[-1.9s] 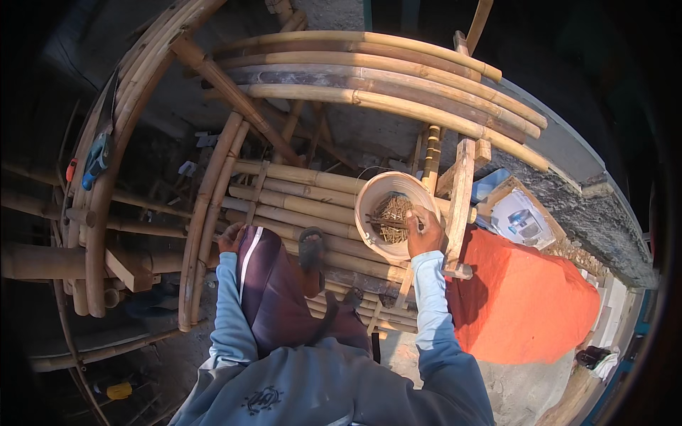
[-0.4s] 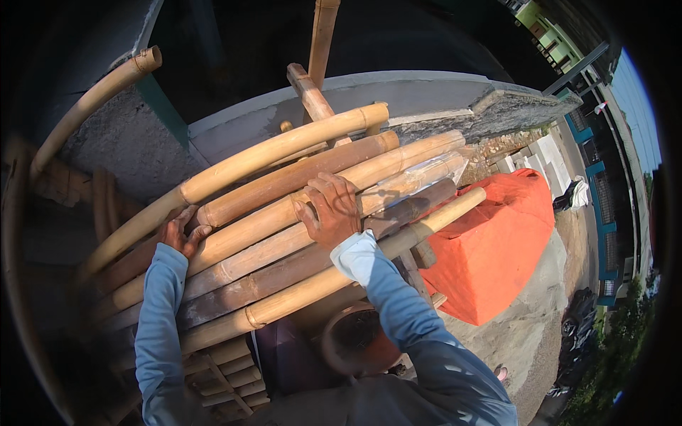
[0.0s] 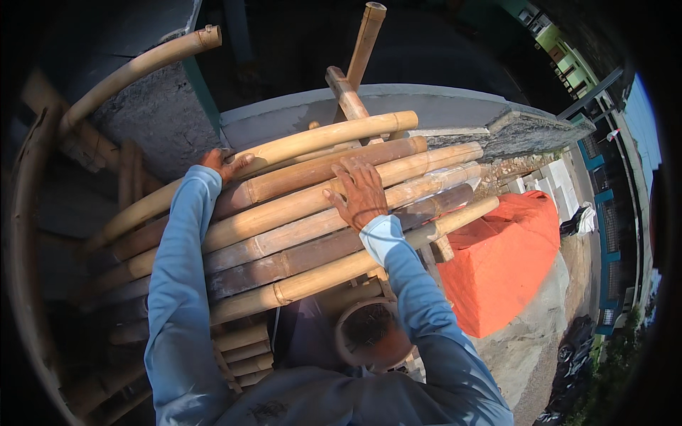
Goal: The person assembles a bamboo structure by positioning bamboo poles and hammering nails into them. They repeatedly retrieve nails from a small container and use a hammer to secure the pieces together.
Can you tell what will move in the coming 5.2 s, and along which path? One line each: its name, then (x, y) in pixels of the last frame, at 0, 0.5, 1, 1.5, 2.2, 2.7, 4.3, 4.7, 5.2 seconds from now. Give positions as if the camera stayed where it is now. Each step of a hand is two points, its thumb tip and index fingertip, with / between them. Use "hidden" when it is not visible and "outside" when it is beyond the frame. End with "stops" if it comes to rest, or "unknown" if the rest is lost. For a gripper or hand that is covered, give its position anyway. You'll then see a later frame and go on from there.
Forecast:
hatchet with wooden handle: hidden hidden hidden hidden hidden hidden (472, 365) (435, 349) (434, 339)
long yellow bamboo pole: (234, 165) (184, 196) (203, 187) (285, 162) (273, 164) (279, 143) stops
left hand: (252, 156)/(230, 153) (282, 163)/(255, 163) (283, 165)/(256, 165) (287, 154)/(261, 150) (324, 141)/(301, 145) (315, 132)/(291, 134) (300, 114)/(281, 114) (317, 120)/(293, 118) (314, 120)/(293, 117)
right hand: (328, 192)/(338, 166) (344, 173)/(354, 152) (352, 135)/(361, 130) (337, 136)/(354, 139) (375, 188)/(388, 165) (412, 270)/(426, 255) (406, 352)/(407, 352) (438, 357)/(444, 346) (436, 339)/(444, 331)

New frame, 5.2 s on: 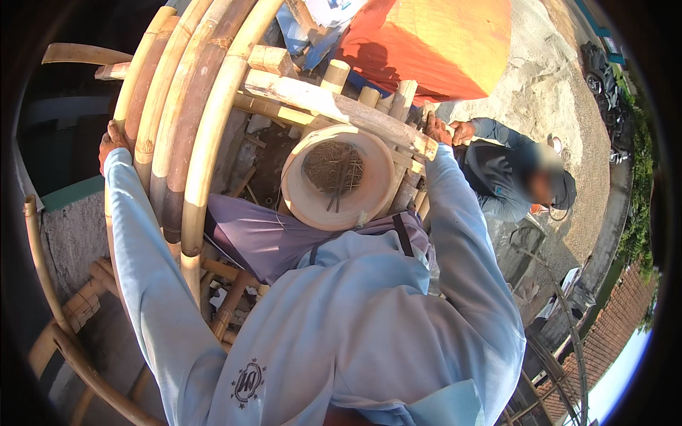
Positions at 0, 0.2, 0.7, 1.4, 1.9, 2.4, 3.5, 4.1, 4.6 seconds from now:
hatchet with wooden handle: (425, 128) (434, 117) (476, 112) (524, 199) (492, 234) (424, 174) (68, 40) (81, 23) (117, 47)
left hand: (112, 119)/(110, 131) (112, 124)/(109, 135) (118, 120)/(113, 126) (423, 176)/(414, 160) (435, 192)/(437, 181) (93, 80)/(94, 76) (132, 55)/(136, 52) (136, 54)/(139, 52) (138, 52)/(140, 50)
right hand: (429, 126)/(431, 112) (435, 119)/(443, 101) (508, 88)/(502, 78) (530, 186)/(528, 166) (500, 207)/(493, 198) (423, 168)/(418, 149) (78, 65)/(80, 39) (88, 56)/(94, 35) (129, 54)/(134, 35)

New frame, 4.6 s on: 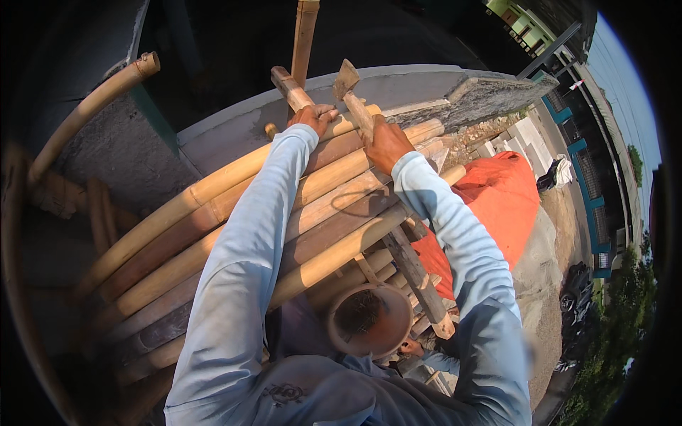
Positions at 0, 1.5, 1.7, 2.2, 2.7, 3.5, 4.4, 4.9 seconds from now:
hatchet with wooden handle: (356, 106) (356, 131) (386, 72) (367, 113) (354, 97) (369, 134) (482, 340) (453, 349)
left hand: (333, 113)/(329, 109) (307, 122)/(295, 130) (300, 123)/(289, 131) (310, 122)/(299, 129) (305, 119)/(296, 124) (312, 118)/(296, 125) (352, 224)/(369, 231) (360, 230)/(375, 235)
right hand: (360, 127)/(371, 116) (358, 140)/(369, 121) (366, 111)/(384, 90) (380, 131)/(394, 118) (364, 126)/(374, 109) (375, 156)/(384, 147) (469, 342)/(472, 337) (436, 358)/(446, 353)

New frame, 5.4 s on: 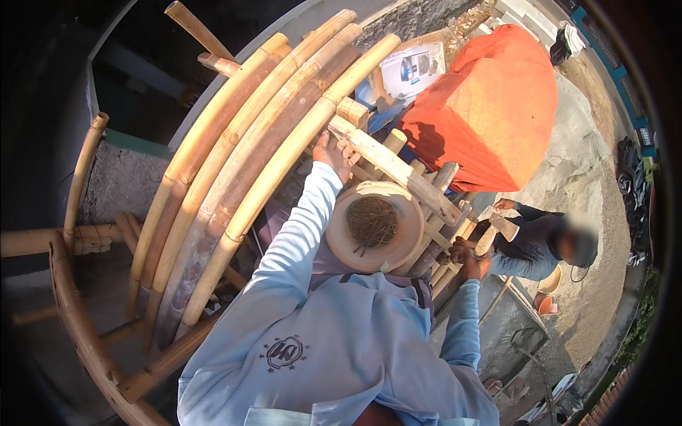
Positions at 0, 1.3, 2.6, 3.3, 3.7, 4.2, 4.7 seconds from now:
hatchet with wooden handle: (487, 239) (388, 133) (246, 61) (248, 36) (258, 48) (241, 27) (252, 32)
small metal nail: hidden (268, 95) (230, 70) (232, 65) (231, 66) (227, 72) (227, 72)
left hand: (322, 134)/(338, 130) (292, 103)/(295, 99) (257, 68)/(255, 67) (260, 70)/(258, 68) (261, 69)/(259, 68) (228, 82)/(222, 80) (220, 92)/(215, 111)
right hand: (471, 247)/(477, 243) (386, 157)/(390, 142) (260, 60)/(260, 41) (259, 59)/(267, 41) (271, 58)/(279, 44) (251, 53)/(265, 38) (256, 62)/(272, 50)

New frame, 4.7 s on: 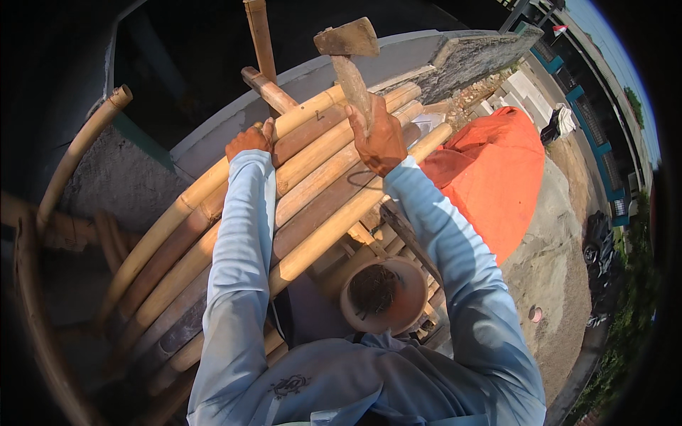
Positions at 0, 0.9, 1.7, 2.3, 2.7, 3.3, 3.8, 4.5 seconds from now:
hatchet with wooden handle: (352, 81) (366, 80) (392, 68) (347, 83) (365, 107) (466, 264) (464, 265) (463, 259)
left hand: (271, 122)/(254, 139) (277, 120)/(257, 137) (277, 122)/(256, 139) (270, 126)/(250, 143) (274, 120)/(252, 134) (381, 275)/(382, 274) (350, 289)/(347, 286) (366, 294)/(364, 292)
right hand: (347, 117)/(361, 109) (358, 109)/(372, 103) (359, 111)/(373, 102) (357, 119)/(375, 111) (370, 143)/(386, 138) (445, 271)/(446, 270) stops

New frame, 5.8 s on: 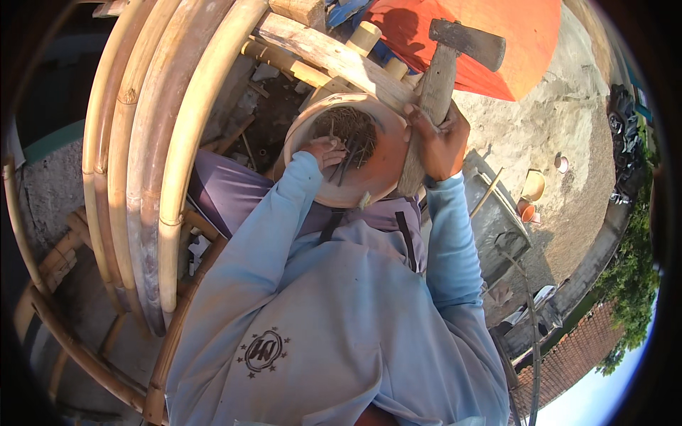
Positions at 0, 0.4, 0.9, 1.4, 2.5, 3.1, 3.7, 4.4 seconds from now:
hatchet with wooden handle: (438, 85) (434, 80) (433, 78) (429, 67) hidden hidden outside outside
small metal nail: (332, 130) (330, 125) (323, 133) (259, 81) outside outside outside hidden
left hand: (333, 140)/(337, 139) (327, 136)/(334, 138) (339, 146)/(334, 138) (268, 85)/(264, 74) outside outside outside (153, 14)/(141, 5)

